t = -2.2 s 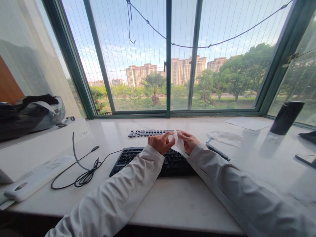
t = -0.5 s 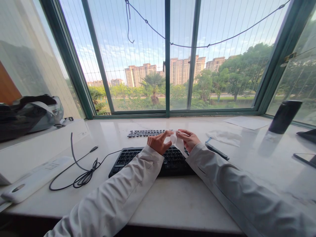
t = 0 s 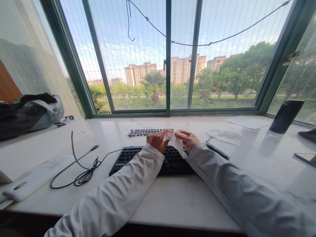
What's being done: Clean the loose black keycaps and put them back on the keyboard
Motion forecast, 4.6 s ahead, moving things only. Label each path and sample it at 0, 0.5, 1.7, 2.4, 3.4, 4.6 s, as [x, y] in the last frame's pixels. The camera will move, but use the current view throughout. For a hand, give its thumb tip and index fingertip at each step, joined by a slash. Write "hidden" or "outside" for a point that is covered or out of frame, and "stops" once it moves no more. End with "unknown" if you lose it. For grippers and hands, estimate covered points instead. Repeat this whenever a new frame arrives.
white cleaning wipe: [178, 142] [177, 142] [178, 143] [181, 143] [190, 150] [189, 150]
left hand: [173, 137]/[172, 133] [173, 138]/[173, 135] [174, 137]/[172, 134] [178, 138]/[176, 135] [180, 141]/[174, 135] [177, 134]/[173, 132]
right hand: [175, 133]/[177, 132] [174, 136]/[175, 134] [176, 135]/[180, 135] [177, 136]/[180, 133] [176, 138]/[176, 137] [176, 140]/[177, 133]

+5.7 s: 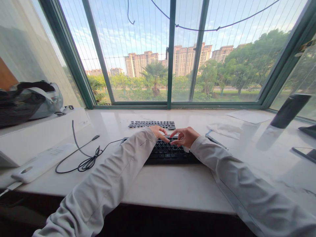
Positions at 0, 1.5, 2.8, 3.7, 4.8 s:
white cleaning wipe: [186, 149] [186, 153] [187, 155] [184, 154] [184, 155]
small black keycap: [171, 140] [170, 148] [169, 152] [169, 147] [170, 146]
left hand: [170, 142]/[165, 137] [171, 151]/[170, 146] [171, 154]/[170, 149] [170, 153]/[164, 146] [169, 153]/[166, 148]
right hand: [171, 145]/[171, 139] [170, 152]/[170, 150] stops

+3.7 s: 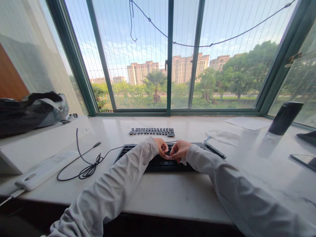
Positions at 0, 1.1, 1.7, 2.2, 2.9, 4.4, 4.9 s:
left hand: [169, 161]/[164, 153] [168, 161]/[165, 155] [169, 158]/[167, 155] [170, 158]/[167, 155] [170, 160]/[168, 156] [162, 135]/[160, 136] [161, 133]/[159, 134]
right hand: [168, 160]/[171, 158] [168, 160]/[170, 158] [170, 159]/[170, 157] [170, 159]/[169, 157] [170, 159]/[171, 158] [171, 135]/[171, 135] [169, 136]/[170, 136]

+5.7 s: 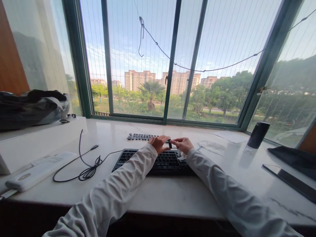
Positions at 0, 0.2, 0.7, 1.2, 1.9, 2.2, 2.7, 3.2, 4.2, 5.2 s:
white cleaning wipe: [182, 155] [181, 158] [179, 142] [178, 148] [176, 151] [178, 153] [177, 152] [178, 151] stops
left hand: [170, 150]/[171, 138] [172, 151]/[172, 140] [176, 148]/[171, 137] [178, 147]/[172, 136] [176, 145]/[171, 135] [178, 148]/[173, 139] [176, 148]/[172, 137] [175, 148]/[171, 138] [176, 149]/[175, 138] [175, 149]/[176, 142]
right hand: [171, 141]/[171, 142] [171, 142]/[171, 143] [182, 135]/[181, 131] [177, 139]/[173, 139] [178, 145]/[171, 138] [176, 141]/[172, 142] [175, 140]/[172, 140] [176, 139]/[173, 139] [177, 140]/[173, 142] [176, 140]/[174, 137]

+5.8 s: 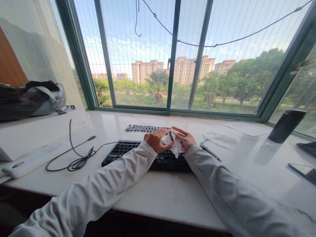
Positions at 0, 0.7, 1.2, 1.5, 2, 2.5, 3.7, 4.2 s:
white cleaning wipe: [176, 145] [173, 143] [175, 141] [173, 141] [187, 134] hidden hidden hidden
long black keycap: [171, 136] [168, 134] [168, 132] [168, 131] [169, 129] [171, 143] [170, 157] [170, 158]
left hand: [173, 142]/[172, 131] [170, 138]/[167, 127] [170, 134]/[164, 131] [170, 134]/[164, 131] [169, 131]/[164, 133] [169, 143]/[167, 143] [171, 155]/[166, 155] [170, 156]/[167, 154]
right hand: [172, 132]/[172, 128] [171, 134]/[168, 130] [174, 130]/[171, 129] [173, 132]/[171, 128] [185, 132]/[181, 132] [174, 145]/[173, 141] [175, 160]/[175, 157] [174, 161]/[175, 158]

